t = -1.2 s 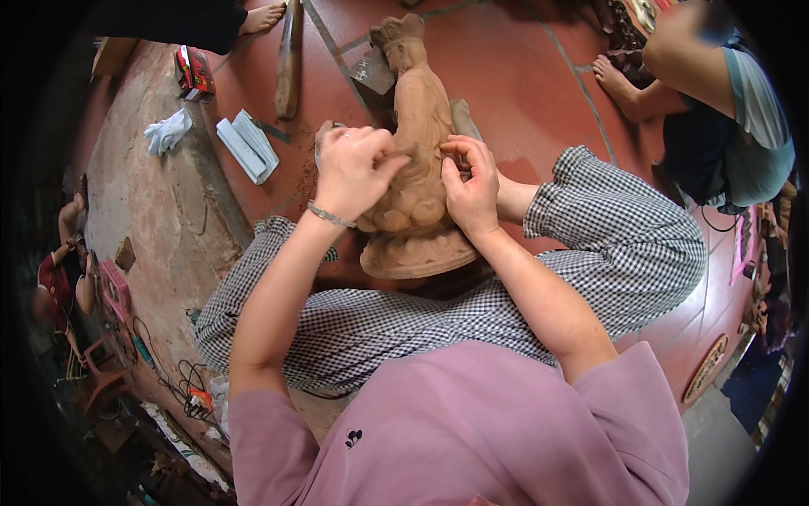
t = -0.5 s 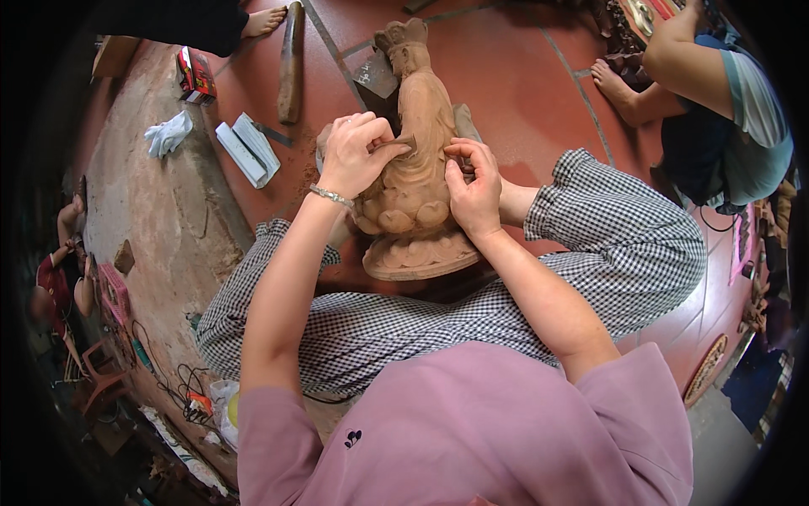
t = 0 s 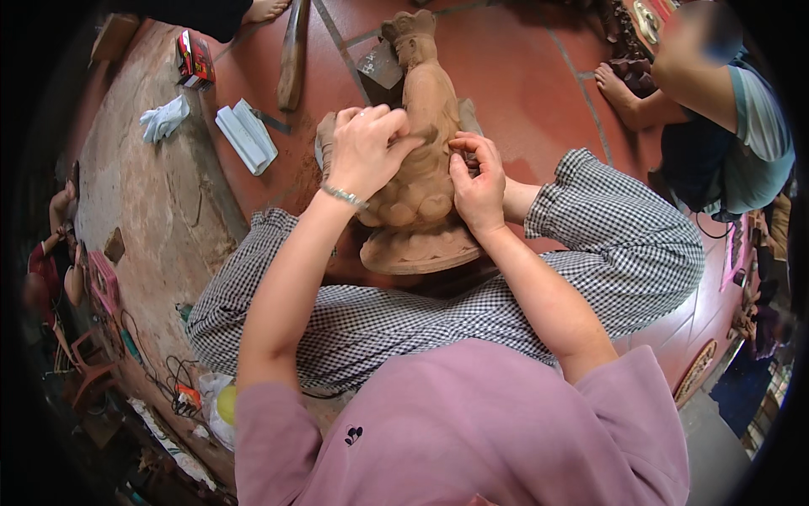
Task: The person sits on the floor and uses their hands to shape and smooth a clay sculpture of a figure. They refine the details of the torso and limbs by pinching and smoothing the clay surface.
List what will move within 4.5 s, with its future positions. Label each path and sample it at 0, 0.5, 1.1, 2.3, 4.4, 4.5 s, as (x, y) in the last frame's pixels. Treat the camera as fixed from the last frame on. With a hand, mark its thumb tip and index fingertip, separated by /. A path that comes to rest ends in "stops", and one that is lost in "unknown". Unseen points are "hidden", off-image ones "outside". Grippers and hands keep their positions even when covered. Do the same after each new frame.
small brown sandpaper piece: (426, 134) (427, 128) (396, 157) (365, 140) (466, 145) (466, 144)
left hand: (417, 139)/(396, 137) (428, 127)/(410, 128) (396, 164)/(372, 161) (368, 151)/(351, 136) (443, 215)/(394, 152) (445, 215)/(394, 152)
right hand: (454, 157)/(456, 145) (451, 158)/(453, 146) (456, 150)/(457, 139) (457, 146)/(458, 129) (461, 156)/(464, 142) (462, 156)/(465, 144)

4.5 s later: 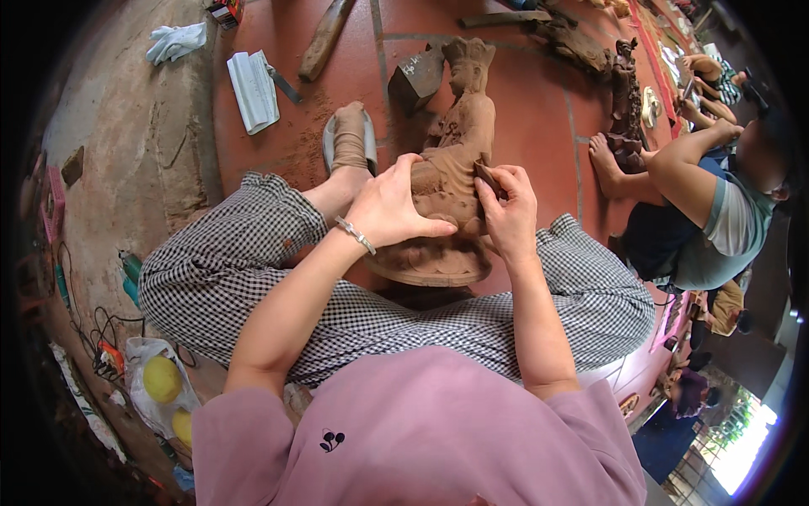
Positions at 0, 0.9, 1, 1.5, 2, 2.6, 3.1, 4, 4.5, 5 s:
brown seated figure statue: (450, 172) (451, 172) (449, 174) (444, 177) (448, 173) (447, 173) (449, 170) (448, 170) (457, 157) (465, 150)
small brown sandpaper piece: (484, 173) (445, 158) (445, 159) (454, 170) (464, 181) (462, 181) (451, 157) (453, 174) hidden hidden
smartphone: hidden hidden hidden hidden hidden hidden hidden (759, 117) (759, 117) (652, 203)
left hand: (448, 232)/(412, 157) (457, 243)/(419, 169) (457, 243)/(419, 168) (453, 243)/(417, 170) (454, 237)/(416, 167) (452, 236)/(415, 167) (452, 235)/(414, 164) (444, 238)/(407, 158) (581, 200)/(584, 143) (667, 261)/(665, 149)
right hand: (477, 183)/(482, 172) (447, 159)/(452, 160) (450, 161)/(454, 159) (455, 171)/(464, 178) (474, 189)/(474, 186) (464, 183)/(463, 175) (453, 167)/(457, 165) (464, 188)/(455, 175) (473, 180)/(478, 161) (450, 177)/(457, 159)

